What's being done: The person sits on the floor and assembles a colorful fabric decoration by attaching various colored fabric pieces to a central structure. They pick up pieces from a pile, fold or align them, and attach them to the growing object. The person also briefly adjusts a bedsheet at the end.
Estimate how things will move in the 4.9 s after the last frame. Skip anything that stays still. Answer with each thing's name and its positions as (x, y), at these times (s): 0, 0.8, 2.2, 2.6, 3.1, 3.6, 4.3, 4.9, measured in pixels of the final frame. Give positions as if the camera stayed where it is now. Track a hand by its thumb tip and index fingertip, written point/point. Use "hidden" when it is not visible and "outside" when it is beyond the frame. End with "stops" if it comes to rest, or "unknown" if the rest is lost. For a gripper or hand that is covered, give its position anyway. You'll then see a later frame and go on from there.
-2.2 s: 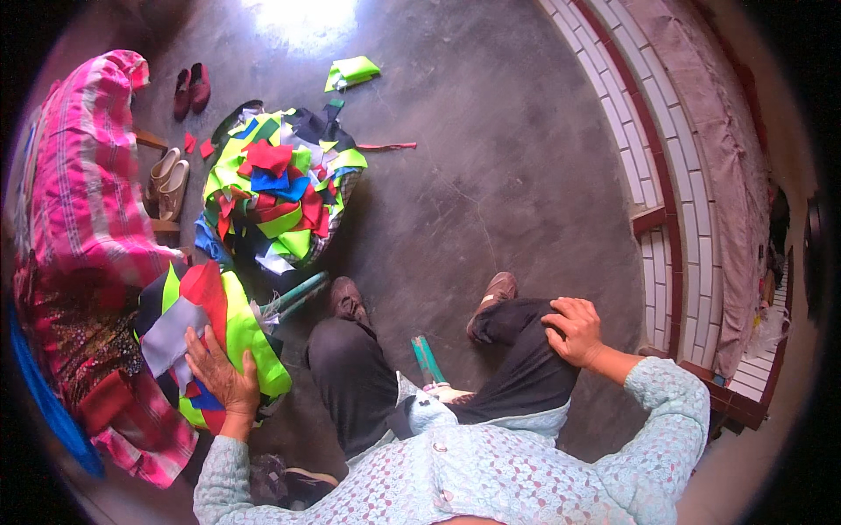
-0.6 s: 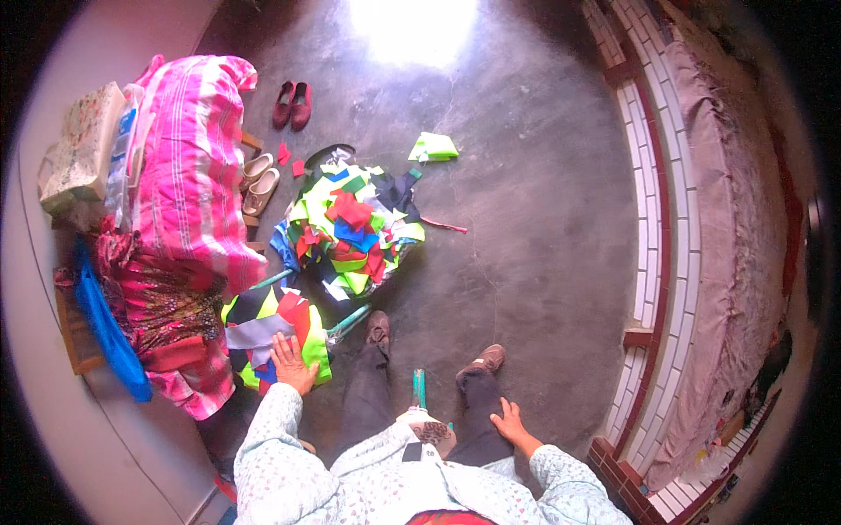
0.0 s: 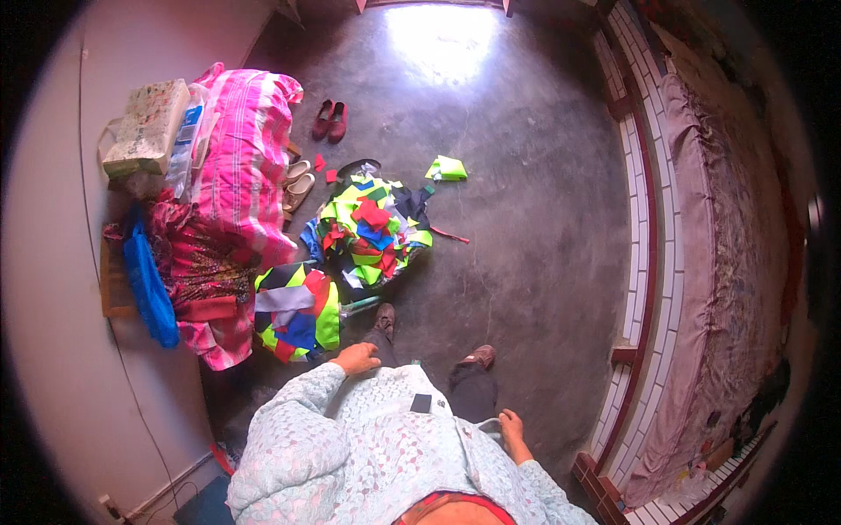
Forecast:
folded neon green fabric bundle: (447, 168) (447, 168) (447, 168) (447, 168) (447, 168) (447, 168) (380, 198) (361, 193)
left hand: (377, 362)/(374, 349) (448, 370)/(448, 349) (475, 236)/(467, 236) (456, 203)/(450, 207) (449, 180)/(432, 185) (452, 183)/(432, 175) (392, 229)/(379, 235) (451, 226)/(445, 228)
right hand: (500, 413)/(503, 408) (556, 314)/(558, 298) (584, 169)/(578, 161) (565, 185)/(560, 168) (575, 206)/(563, 187) (608, 223)/(601, 210) (574, 219)/(566, 203) (553, 190)/(554, 191)

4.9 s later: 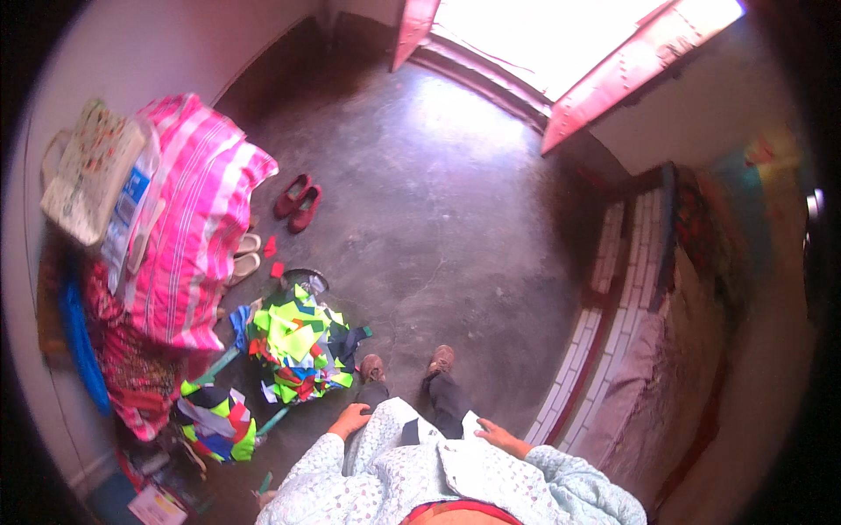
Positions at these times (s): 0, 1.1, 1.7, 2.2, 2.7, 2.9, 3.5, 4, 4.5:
cream sheet with sailboat and palm print: hidden (702, 307) (702, 307) (702, 307) (696, 302) (694, 304) (690, 306) (688, 307) (679, 310)
pink floral bedsheet: (650, 400) (650, 400) (650, 400) (650, 400) (666, 406) (672, 399) (686, 404) (690, 396) (688, 404)
left hand: (373, 416)/(368, 407) (375, 339)/(368, 337) (511, 238)/(505, 238) (588, 268)/(586, 265) (652, 310)/(657, 314) (649, 312)/(652, 315) (642, 340)/(643, 344) (639, 337)/(639, 336) (648, 349)/(653, 346)
right hand: (474, 434)/(477, 421) (555, 364)/(554, 363) (622, 348)/(623, 346) (636, 324)/(638, 317) (638, 333)/(641, 327) (644, 335)/(644, 328) (681, 368)/(676, 365) (667, 345)/(670, 338) (689, 372)/(685, 372)

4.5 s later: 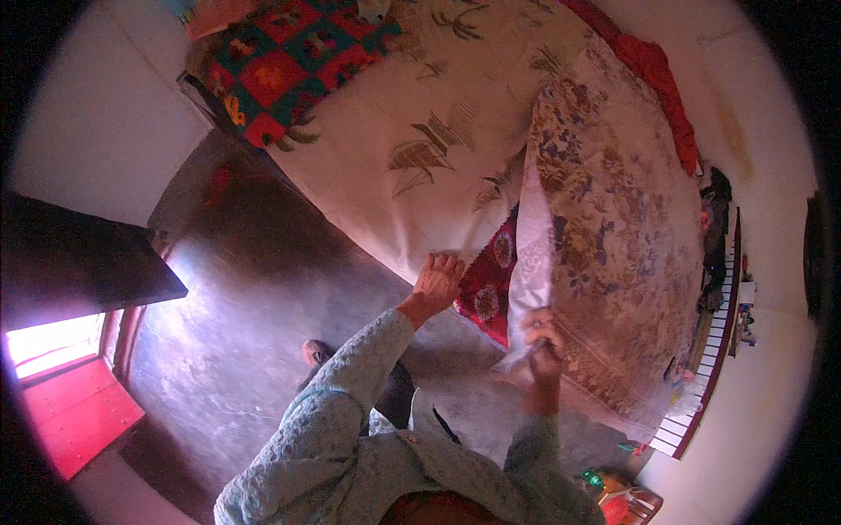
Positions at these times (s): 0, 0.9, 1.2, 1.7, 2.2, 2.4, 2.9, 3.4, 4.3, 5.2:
cream sheet with sailboat and palm print: (434, 125) (444, 118) (444, 118) (451, 118) (454, 118) (458, 122) (457, 119) (454, 119) (463, 116) (463, 108)
pink floral bedsheet: (611, 243) (613, 224) (619, 212) stops
left hand: (458, 285)/(459, 265) (406, 221)/(394, 196) (401, 225)/(389, 201) (401, 234)/(388, 208) (400, 235)/(387, 210) (406, 241)/(393, 216) (399, 244)/(388, 219) (399, 237)/(388, 212) stops
right hand: (533, 344)/(528, 337) (520, 213)/(517, 213) (526, 175)/(528, 181) (532, 164)/(543, 166) (536, 168)/(545, 177) (542, 179)/(551, 179) (549, 171)/(553, 161) (558, 183)/(559, 172) (526, 208)/(532, 208) (549, 271)/(560, 263)

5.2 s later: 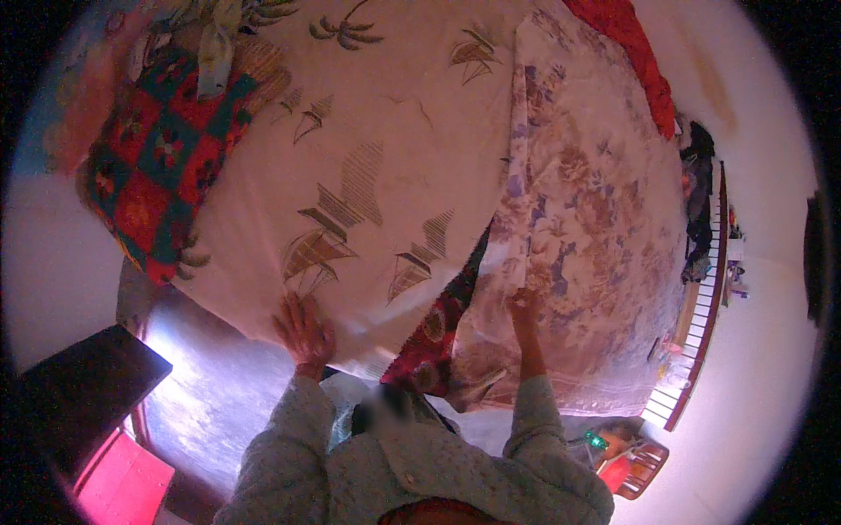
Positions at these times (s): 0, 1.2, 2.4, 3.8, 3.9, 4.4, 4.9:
pink floral bedsheet: (591, 223) (598, 215) (526, 260) (549, 230) (549, 230) (549, 230) (553, 214)
left hand: (326, 323)/(307, 299) (378, 343)/(367, 314) (351, 351)/(349, 340) (332, 278)/(336, 272) (375, 202)/(369, 200) (448, 126)/(433, 116) (454, 92)/(446, 94)
right hand: (504, 304)/(516, 291) (521, 339)/(519, 315) (359, 398)/(347, 386) (477, 293)/(503, 279) (477, 296)/(504, 282) (474, 299)/(502, 285) (474, 302)/(500, 289)

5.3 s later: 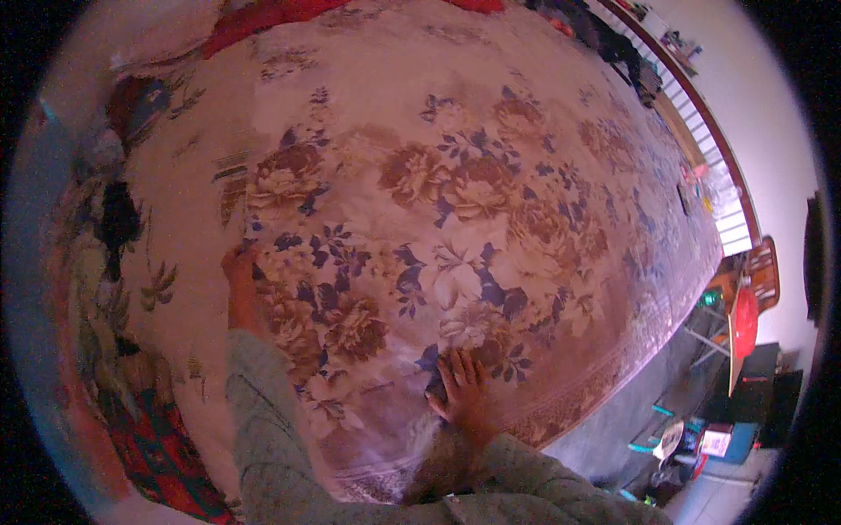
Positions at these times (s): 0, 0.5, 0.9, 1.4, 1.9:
left hand: (251, 244)/(252, 242) (253, 259)/(257, 264) (255, 263)/(257, 265) (277, 310)/(277, 310) (265, 373)/(259, 368)

